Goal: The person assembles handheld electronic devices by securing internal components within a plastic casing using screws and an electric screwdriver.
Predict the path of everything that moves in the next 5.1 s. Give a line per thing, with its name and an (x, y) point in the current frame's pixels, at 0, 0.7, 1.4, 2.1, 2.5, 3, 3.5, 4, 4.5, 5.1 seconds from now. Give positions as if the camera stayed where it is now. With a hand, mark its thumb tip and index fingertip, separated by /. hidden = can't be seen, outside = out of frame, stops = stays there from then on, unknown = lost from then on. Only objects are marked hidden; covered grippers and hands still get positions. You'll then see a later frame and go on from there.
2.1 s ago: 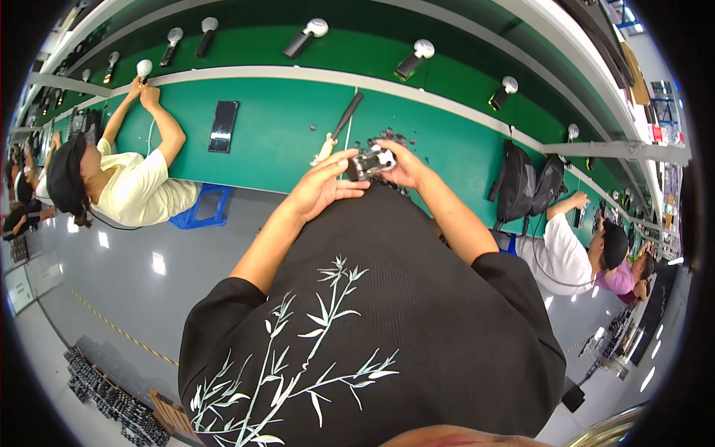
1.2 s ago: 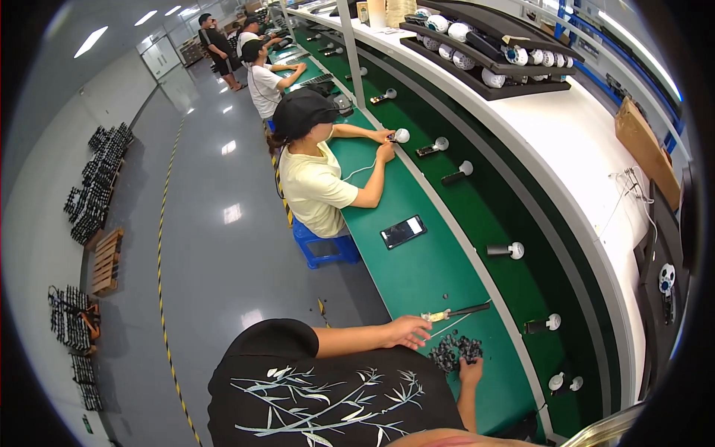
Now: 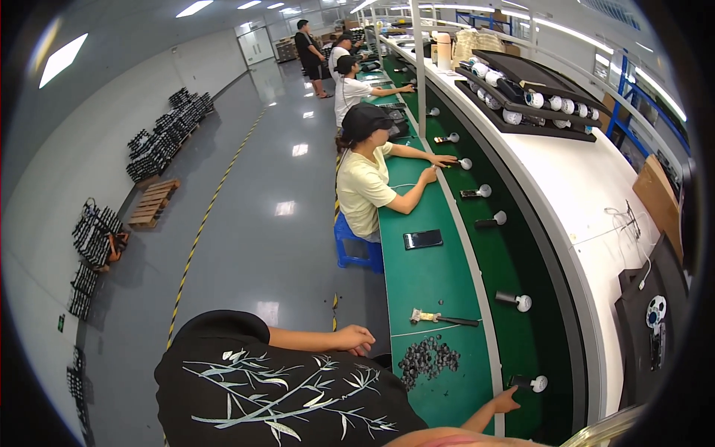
black device with white ball head: (530, 383) (520, 385) (486, 398) (443, 381) (460, 386) (453, 373) (436, 346) (457, 328) (466, 350) (466, 358)
left hand: (371, 341)/(371, 344) (381, 342)/(379, 345) (413, 340)/(409, 343) (449, 372)/(432, 389) (451, 386)/(447, 392) (439, 376)/(438, 372) (424, 348)/(417, 354) (446, 332)/(454, 337) (453, 348)/(462, 349) (452, 357)/(460, 357)
right hand: (519, 387)/(516, 400) (518, 394)/(515, 392) (480, 414)/(475, 410) (482, 396)/(480, 390) (465, 397)/(469, 392) (460, 393)/(465, 386) (461, 386)/(464, 383) (449, 372)/(448, 371) (451, 363)/(446, 369) (446, 366)/(445, 375)

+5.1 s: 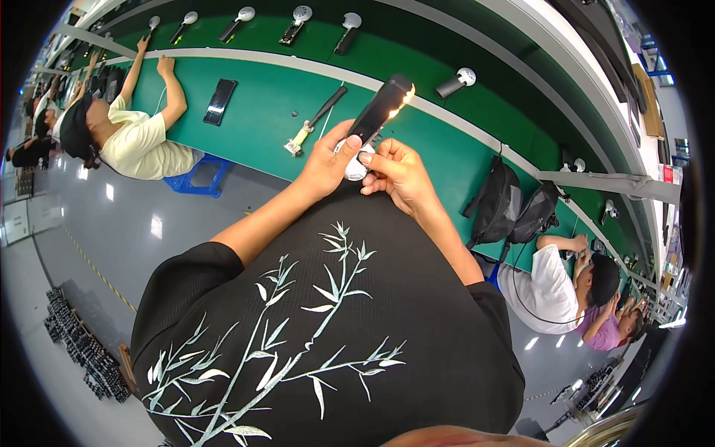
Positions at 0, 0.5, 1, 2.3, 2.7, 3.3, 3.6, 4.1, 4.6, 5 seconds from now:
black device with white ball head: (374, 125) (339, 123) (330, 131) (338, 124) (339, 131) (334, 135) (344, 143) (340, 154) (332, 167) (328, 160)
left hand: (361, 141)/(368, 130) (341, 146)/(345, 134) (325, 149)/(336, 141) (328, 137)/(342, 132) (328, 138)/(326, 119) (334, 156)/(327, 126) (338, 161)/(335, 128) (334, 161)/(331, 139) (329, 153)/(333, 153) (332, 150)/(333, 142)
right hand: (368, 155)/(380, 161) (400, 132)/(393, 140) (372, 167)/(376, 165) (361, 141)/(362, 142) (348, 161)/(353, 160) (402, 146)/(401, 142) (407, 163)/(410, 157) (377, 160)/(377, 153) (379, 164)/(379, 163) (383, 162)/(383, 161)

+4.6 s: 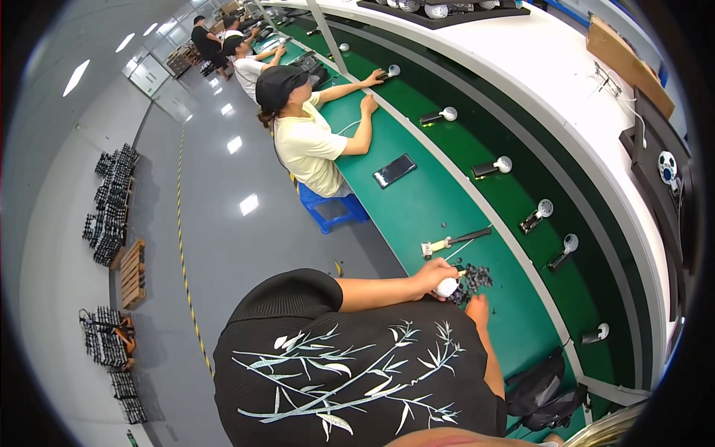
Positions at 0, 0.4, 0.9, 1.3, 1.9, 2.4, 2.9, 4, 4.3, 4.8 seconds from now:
black device with white ball head: (448, 284) (451, 278) (457, 275) (459, 274) (452, 273) (452, 274) (456, 259) (453, 268) (450, 270) (449, 273)
left hand: (454, 273)/(455, 274) (459, 272)/(462, 267) (456, 269)/(464, 259) (459, 267)/(468, 259) (457, 276)/(463, 263) (454, 268)/(464, 262) (454, 264)/(463, 251) (456, 272)/(465, 261) (456, 282)/(462, 264) (454, 279)/(460, 263)
right hand: (472, 304)/(472, 302) (475, 304)/(476, 304) (483, 283)/(485, 287) (469, 280)/(470, 281) (460, 281)/(466, 275) (462, 281)/(465, 274) (462, 279)/(466, 275) (461, 277)/(466, 277) (460, 284)/(463, 278) (465, 277)/(466, 267)

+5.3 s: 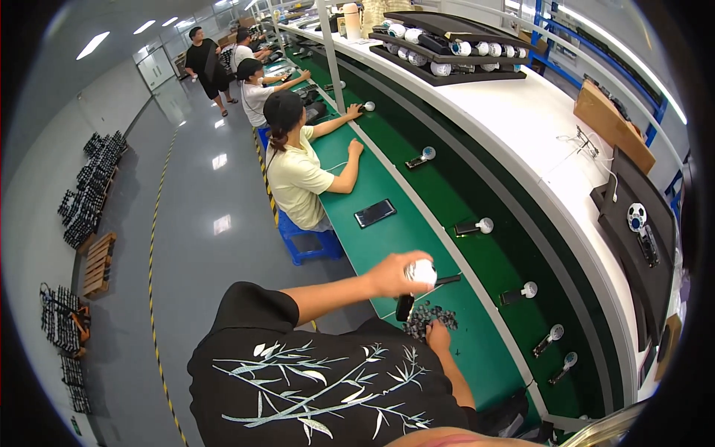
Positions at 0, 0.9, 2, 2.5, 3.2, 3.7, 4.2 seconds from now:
black device with white ball head: (413, 287) (421, 309) (416, 311) (414, 312) (421, 321) (417, 316) (395, 304)
left hand: (422, 286)/(427, 264) (440, 274)/(444, 287) (440, 280)/(442, 298) (439, 281)/(442, 300) (451, 301)/(449, 314) (442, 296)/(446, 307) (418, 273)/(425, 286)
right hand: (425, 330)/(434, 320) (428, 327)/(429, 323) (437, 305)/(439, 298) (437, 303)/(444, 290) (437, 309)/(444, 294) (437, 303)/(444, 292) (432, 315)/(439, 314)

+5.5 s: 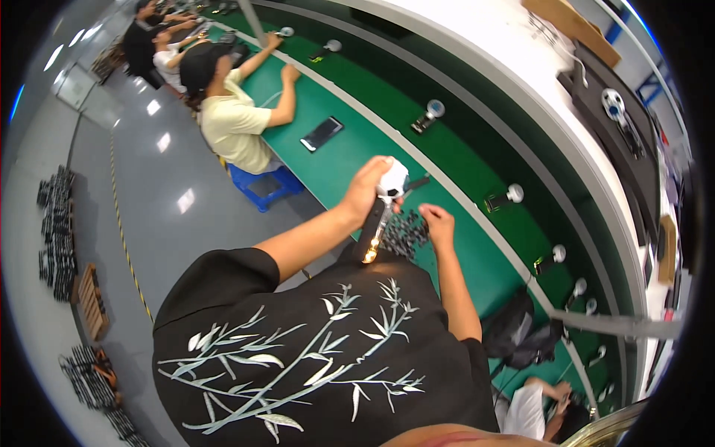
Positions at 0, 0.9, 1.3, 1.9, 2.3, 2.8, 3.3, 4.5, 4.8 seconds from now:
black device with white ball head: (381, 208) (386, 220) (387, 222) (390, 232) (398, 232) (410, 225) (415, 227) (551, 256) (551, 256)
black device with white ball head: (428, 115) (428, 115) (428, 115) (428, 115) (428, 115) (428, 115) (428, 115) (428, 115) (524, 136)
left hand: (388, 164)/(401, 176) (405, 178)/(412, 184) (411, 185)/(416, 190) (414, 219)/(417, 193) (406, 199)/(410, 211) (393, 220)/(396, 221) (409, 210)/(418, 217) (344, 233)/(344, 236) (338, 249)/(337, 248)
right hand: (424, 211)/(423, 209) (408, 204)/(413, 195) (408, 207)/(414, 195) (393, 237)/(403, 212) (396, 233)/(408, 209) (409, 231)/(421, 206) (402, 237)/(427, 200) (464, 186)/(476, 189) (473, 182)/(488, 189)

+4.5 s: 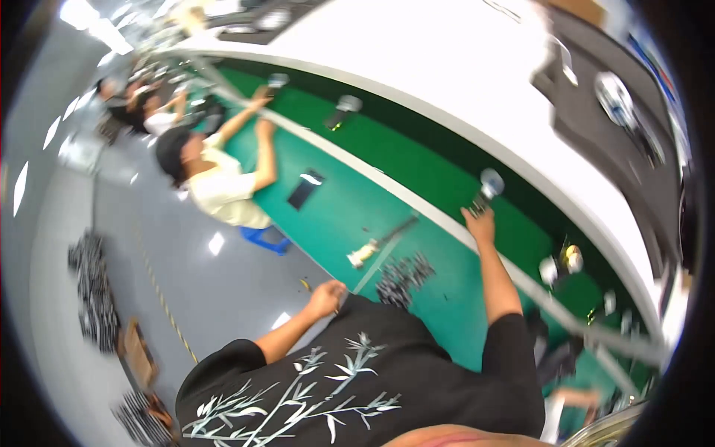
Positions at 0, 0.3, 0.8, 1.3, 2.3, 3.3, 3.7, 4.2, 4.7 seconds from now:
black device with white ball head: (486, 191) (495, 194) (499, 255) (409, 279) (386, 295) (409, 284) (401, 293) (387, 285) (362, 274)
left hand: (340, 290)/(342, 292) (340, 302)/(339, 300) (390, 277)/(390, 281) (401, 287)/(408, 300) (376, 303)/(380, 304) (400, 286)/(419, 297) (394, 302)/(407, 301) (389, 302)/(400, 299) (362, 286)/(373, 284)
right hand: (465, 211)/(480, 210) (478, 201)/(495, 204) (469, 259)/(476, 242) (419, 258)/(429, 245) (422, 264)/(423, 259) (417, 319)/(420, 309) (400, 319)/(406, 311) (401, 313)/(407, 305) (440, 293)/(443, 291)

